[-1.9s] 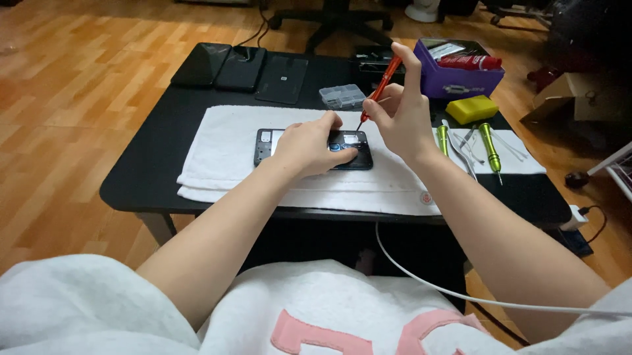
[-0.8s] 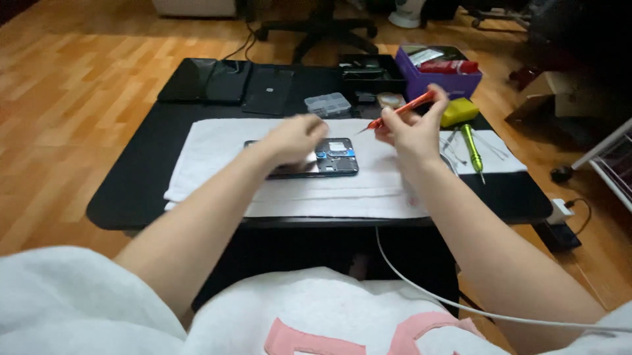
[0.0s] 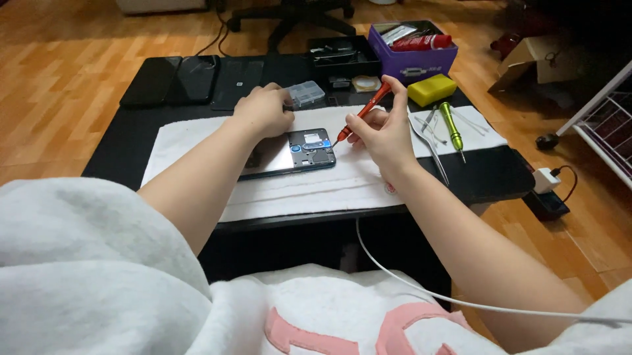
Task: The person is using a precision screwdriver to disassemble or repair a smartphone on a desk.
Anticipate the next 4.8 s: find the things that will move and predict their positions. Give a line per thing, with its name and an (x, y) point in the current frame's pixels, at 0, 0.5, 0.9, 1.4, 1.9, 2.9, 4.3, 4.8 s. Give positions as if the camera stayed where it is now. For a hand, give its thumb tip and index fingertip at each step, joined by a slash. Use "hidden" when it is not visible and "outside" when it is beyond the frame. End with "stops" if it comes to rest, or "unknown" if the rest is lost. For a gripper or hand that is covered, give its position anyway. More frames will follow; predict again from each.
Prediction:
left hand: (287, 115)/(289, 105) (291, 116)/(291, 105) (285, 113)/(291, 105) (284, 112)/(292, 108) (284, 120)/(295, 107) (289, 113)/(290, 88) (277, 103)/(279, 105) (306, 132)/(307, 137)
right hand: (347, 119)/(384, 78) (348, 119)/(384, 79) (348, 120)/(383, 79) (349, 120)/(384, 80) (349, 120)/(381, 83) (348, 118)/(381, 80) (353, 109)/(379, 92) (338, 111)/(339, 111)

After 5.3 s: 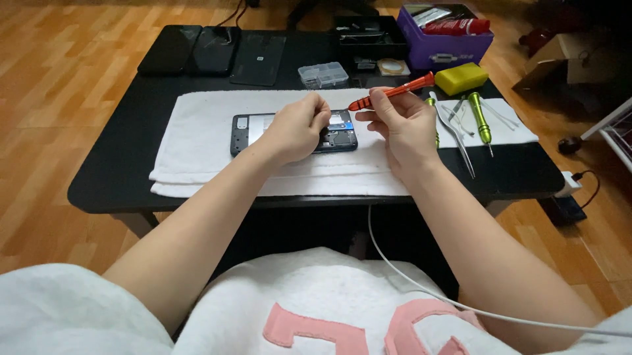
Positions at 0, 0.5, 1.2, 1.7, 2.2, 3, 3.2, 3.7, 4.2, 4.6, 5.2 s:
red precision screwdriver: (390, 93) (385, 93) (339, 74) (340, 86) (339, 94) (336, 93) (334, 95) (334, 95) (332, 93) (327, 92) (343, 90)
left hand: (326, 115)/(326, 120) (326, 120)/(327, 124) (317, 125)/(331, 135) (311, 138)/(328, 146) (314, 137)/(328, 147) (313, 117)/(319, 115) (313, 119)/(318, 114) (313, 119)/(318, 118) (313, 119)/(317, 116) stops
right hand: (372, 90)/(370, 88) (364, 95)/(365, 88) (328, 95)/(349, 30) (327, 106)/(348, 47) (325, 113)/(345, 58) (321, 114)/(338, 54) (333, 116)/(333, 48) (330, 121)/(335, 47) (325, 119)/(329, 45) (319, 118)/(324, 46) (322, 119)/(346, 47)

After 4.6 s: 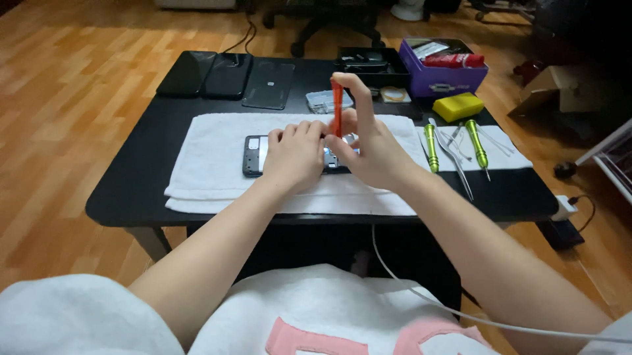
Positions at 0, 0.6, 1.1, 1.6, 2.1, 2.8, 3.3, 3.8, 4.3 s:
red precision screwdriver: (338, 116) (352, 115) (349, 118) (340, 120) (349, 116) stops
right hand: (329, 140)/(336, 76) (332, 141)/(356, 78) (331, 142)/(353, 76) (339, 141)/(335, 83) (328, 142)/(352, 75) (328, 141)/(350, 76) (338, 143)/(351, 78) (341, 143)/(350, 77) (345, 141)/(348, 79)

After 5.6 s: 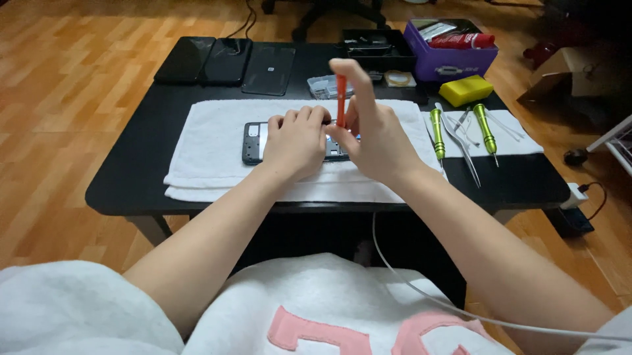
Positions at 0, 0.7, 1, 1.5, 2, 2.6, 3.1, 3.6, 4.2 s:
red precision screwdriver: (341, 106) (338, 106) (346, 100) (393, 105) (391, 108) stops
clear plastic screw box: (329, 86) (329, 86) (329, 86) (329, 86) (329, 86) (342, 90) stops
left hand: (322, 126)/(326, 124) (322, 126)/(327, 122) (322, 125)/(326, 122) (323, 110)/(321, 100) (322, 101)/(323, 97) (318, 108)/(316, 92) (322, 99)/(312, 88) (323, 94)/(317, 95) (319, 94)/(319, 90)
right hand: (330, 132)/(336, 65) (343, 132)/(333, 67) (338, 128)/(345, 56) (376, 110)/(424, 73) (376, 111)/(418, 77) stops

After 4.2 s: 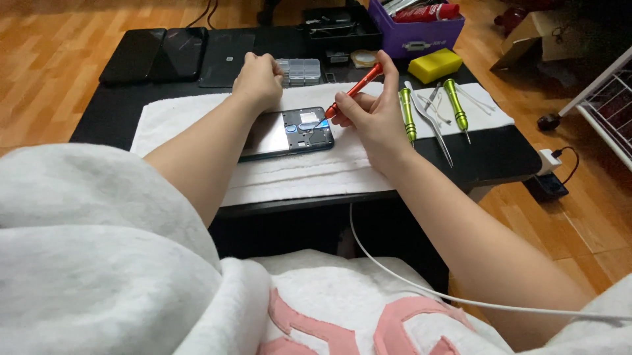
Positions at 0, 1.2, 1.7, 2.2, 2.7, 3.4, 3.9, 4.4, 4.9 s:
red precision screwdriver: (354, 92) (333, 87) (334, 87) (347, 84) (356, 67) (341, 68) (322, 53) (293, 48) (289, 47)
clear plastic screw box: (298, 71) (285, 75) (299, 67) (261, 70) stops
left hand: (282, 79)/(282, 75) (281, 89)/(292, 97) (297, 91)/(294, 91) (288, 76)/(288, 71) (288, 109)/(289, 96) (294, 108)/(299, 98) (289, 103)/(294, 98) (273, 106)/(290, 93) (264, 109)/(280, 89)
right hand: (338, 95)/(376, 55) (327, 98)/(313, 97) (329, 98)/(317, 96) (333, 81)/(325, 91) (361, 49)/(334, 73) (325, 63)/(317, 77) (306, 59)/(311, 65) (283, 62)/(286, 62) (277, 62)/(282, 62)

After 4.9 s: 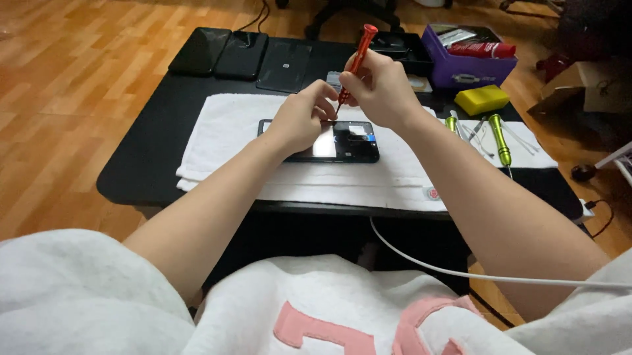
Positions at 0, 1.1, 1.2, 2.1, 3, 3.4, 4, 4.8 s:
red precision screwdriver: (355, 65) (348, 73) (346, 74) (339, 71) stops
left hand: (319, 118)/(337, 102) (323, 119)/(336, 112) (327, 119)/(335, 113) (333, 119)/(333, 114) (332, 119)/(336, 114) (330, 122)/(337, 110) (328, 121)/(337, 115) (314, 117)/(331, 120)
right hand: (342, 77)/(346, 78) (337, 86)/(340, 85) (337, 87)/(337, 85) (336, 92)/(343, 26) (329, 96)/(342, 30) (327, 97)/(342, 33) (330, 92)/(349, 31) (339, 96)/(346, 32)

